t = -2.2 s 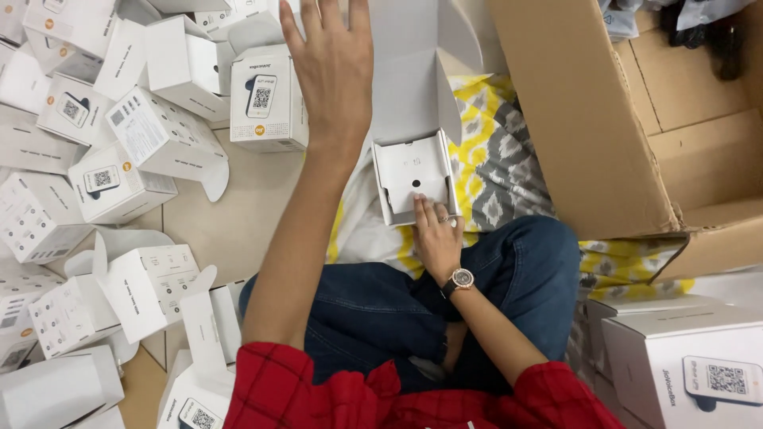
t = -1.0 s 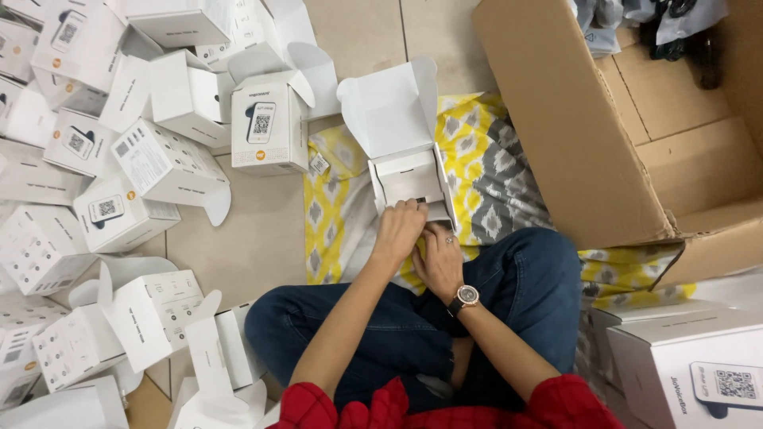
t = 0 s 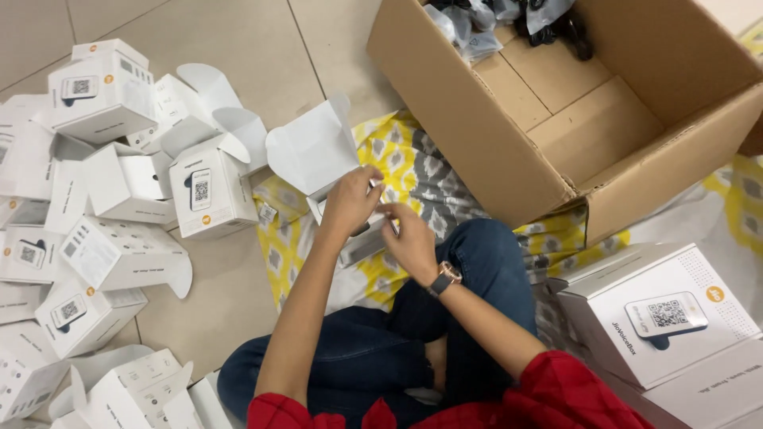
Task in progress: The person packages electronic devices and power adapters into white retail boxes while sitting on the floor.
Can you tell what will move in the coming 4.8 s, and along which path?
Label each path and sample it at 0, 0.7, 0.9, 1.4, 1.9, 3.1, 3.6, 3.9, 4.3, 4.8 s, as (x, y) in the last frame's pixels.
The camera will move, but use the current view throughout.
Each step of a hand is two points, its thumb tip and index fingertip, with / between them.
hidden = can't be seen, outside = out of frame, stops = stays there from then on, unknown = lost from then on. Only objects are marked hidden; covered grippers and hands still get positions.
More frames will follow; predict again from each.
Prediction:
white retail box with QR picture: (348, 220) (359, 189) stops
coiled black cable: hidden hidden hidden hidden hidden (358, 184) (379, 193) (379, 193) (368, 200) (386, 186)
power adapter in translucent wrap: hidden hidden hidden (428, 38) outside (328, 251) (355, 217) (363, 212) (342, 219) (375, 189)
left hand: (382, 185)/(378, 178) (484, 55)/(479, 52) (452, 30)/(453, 27) (444, 50)/(431, 47) outside (305, 231)/(315, 230) (330, 219)/(318, 206) (378, 234)/(336, 199) (360, 225)/(330, 210) (379, 201)/(366, 180)
right hand: (385, 222)/(382, 208) (491, 58)/(513, 29) (476, 114)/(508, 65) (465, 140)/(494, 88) (474, 49)/(476, 27) (379, 182)/(365, 164) (365, 222)/(368, 220) (366, 223)/(375, 206) (363, 210)/(371, 186) (377, 219)/(389, 168)

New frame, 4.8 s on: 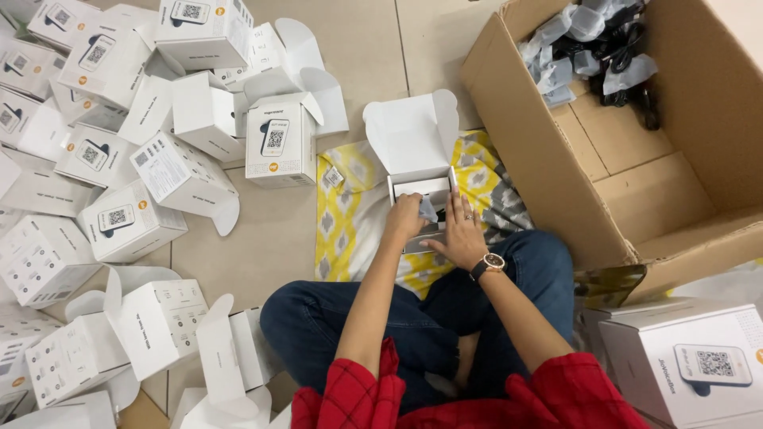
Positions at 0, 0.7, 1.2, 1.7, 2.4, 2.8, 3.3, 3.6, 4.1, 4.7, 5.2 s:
left hand: (427, 223)/(419, 199) (424, 210)/(414, 190) (433, 236)/(425, 237) (427, 229)/(422, 227) (423, 170)/(419, 173) (426, 173)/(420, 176) (412, 197)/(408, 169) (402, 234)/(395, 183) (405, 236)/(394, 204) (403, 216)/(401, 189) (409, 209)/(402, 197)
right hand: (423, 239)/(450, 194) (426, 247)/(454, 194) (429, 242)/(464, 193) (427, 239)/(476, 198) (429, 233)/(463, 197) (432, 235)/(458, 199) (439, 234)/(458, 198) (465, 215)/(447, 175) (463, 223)/(440, 174) (462, 217)/(444, 163) (452, 226)/(455, 184)

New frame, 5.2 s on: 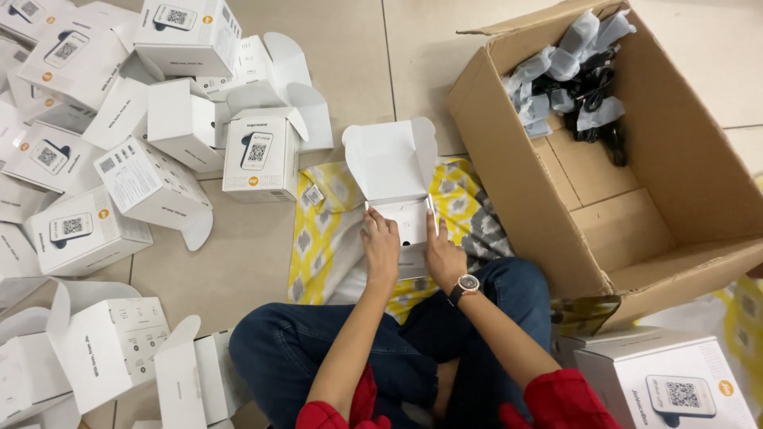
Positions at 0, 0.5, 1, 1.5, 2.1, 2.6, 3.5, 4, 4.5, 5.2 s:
white retail box with QR picture: (401, 231) (402, 229) (418, 232) (420, 233) (416, 233) (406, 237) (396, 229) (399, 231) (401, 229) (401, 224)
left hand: (388, 232)/(381, 219) (397, 194)/(369, 173) (411, 259)/(396, 239) (404, 260)/(398, 242) (403, 250)/(386, 220) (415, 263)/(396, 234) (403, 256)/(379, 244) (404, 256)/(390, 248) (415, 272)/(385, 238) (399, 271)/(370, 246)
right hand: (430, 251)/(435, 210) (416, 247)/(435, 211) (439, 249)/(444, 234) (438, 243)/(446, 227) (441, 250)/(442, 244) (472, 242)/(466, 209) (427, 239)/(430, 241) (427, 243)/(432, 240) (415, 253)/(437, 233) (410, 267)/(430, 246)

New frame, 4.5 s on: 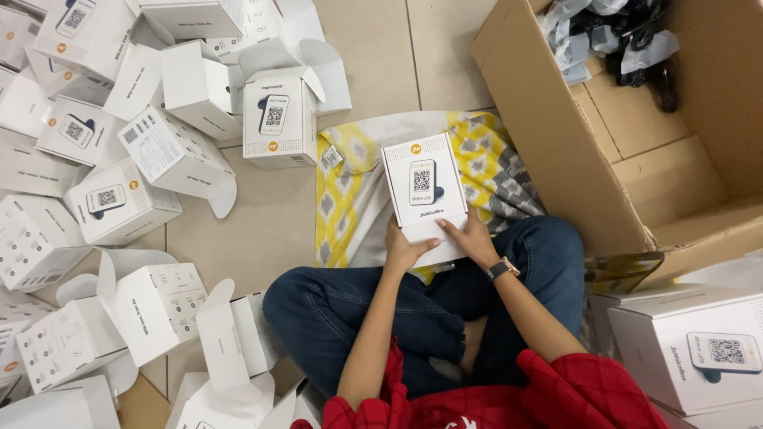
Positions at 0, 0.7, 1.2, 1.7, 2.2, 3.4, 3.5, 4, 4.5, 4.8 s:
white retail box with QR picture: (424, 197) (424, 192) (424, 192) (760, 233) (624, 346) stops
white retail box with QR picture: (280, 119) (280, 119) (280, 119) (280, 119) (280, 119) (288, 129) (289, 128) (345, 134) (413, 190) (408, 185)
left hand: (440, 241)/(407, 207) (423, 240)/(392, 216) (413, 219)/(388, 221) (638, 277)/(621, 213) (655, 357)/(648, 328) (332, 153)/(267, 131) (327, 151)/(265, 132) (353, 184)/(285, 120) (441, 285)/(432, 209) (406, 227)/(420, 208)
right hand: (440, 221)/(462, 199) (435, 236)/(455, 213) (452, 209)/(454, 209) (742, 340)/outside (687, 357)/outside (412, 282)/(417, 209) (411, 277)/(417, 206) (404, 221)/(422, 200) (464, 217)/(448, 207) (444, 223)/(447, 214)

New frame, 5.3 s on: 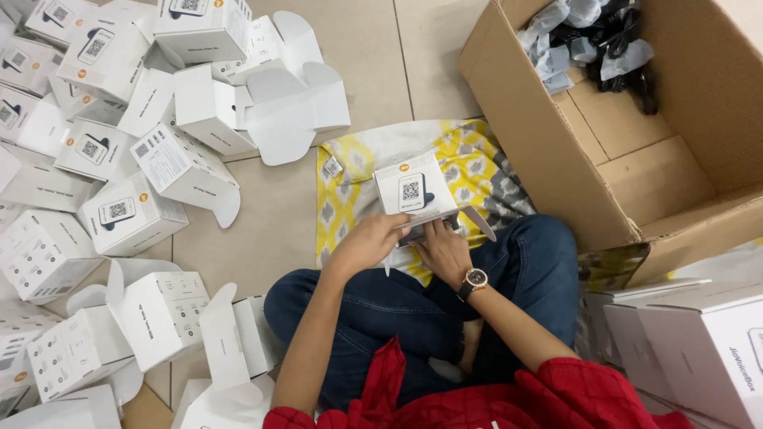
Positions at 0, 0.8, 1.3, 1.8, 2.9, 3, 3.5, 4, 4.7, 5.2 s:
coiled black cable: hidden hidden hidden hidden (645, 36) (645, 36) (620, 54) (437, 147) (417, 186) (417, 186)
power adapter in translucent wrap: hidden hidden hidden hidden (581, 40) (581, 40) (581, 29) (506, 100) (407, 195) (413, 203)
left hand: (404, 229)/(409, 221) (417, 210)/(403, 178) (418, 220)/(406, 177) (414, 221)/(413, 220) (557, 93)/(554, 77) (552, 92)/(555, 80) (579, 47)/(578, 47) (384, 186)/(392, 174) (384, 196)/(374, 182) (420, 220)/(398, 188)
right hand: (411, 248)/(423, 220) (404, 247)/(426, 220) (402, 245)/(424, 229) (403, 246)/(420, 238) (592, 85)/(607, 76) (598, 82)/(619, 68) (607, 86)/(616, 92) (454, 155)/(454, 152) (418, 199)/(419, 196) (406, 210)/(417, 198)

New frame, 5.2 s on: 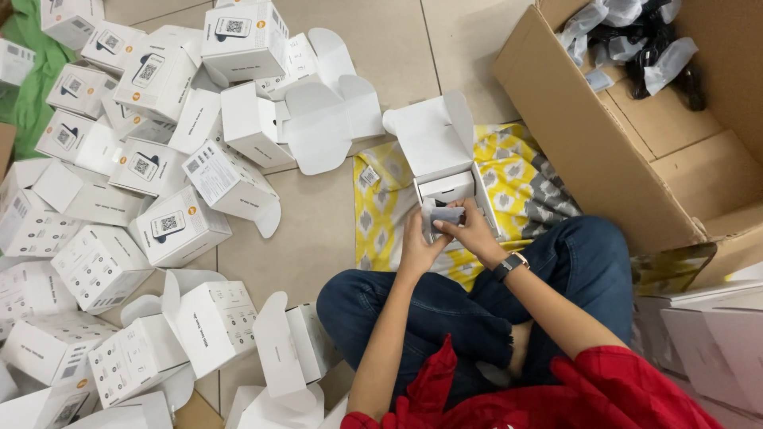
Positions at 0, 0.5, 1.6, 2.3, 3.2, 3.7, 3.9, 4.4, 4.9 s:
coiled black cable: (444, 204) (446, 203) (463, 202) (463, 202) hidden hidden hidden hidden hidden
power adapter in translucent wrap: (445, 218) (427, 213) (449, 200) (445, 198) hidden hidden hidden hidden hidden
left hand: (452, 235)/(428, 203) (440, 224)/(418, 201) (450, 211)/(435, 188) (449, 211)/(437, 217) (440, 219)/(442, 191) (426, 164)/(401, 150) (422, 176)/(403, 164) (450, 225)/(435, 213) (459, 293)/(447, 258)
right hand: (438, 225)/(448, 212) (445, 209)/(444, 190) (461, 236)/(470, 199) (455, 225)/(479, 192) (458, 226)/(469, 194) (454, 234)/(467, 196) (453, 235)/(468, 196) (473, 211)/(477, 200) (496, 276)/(492, 252)

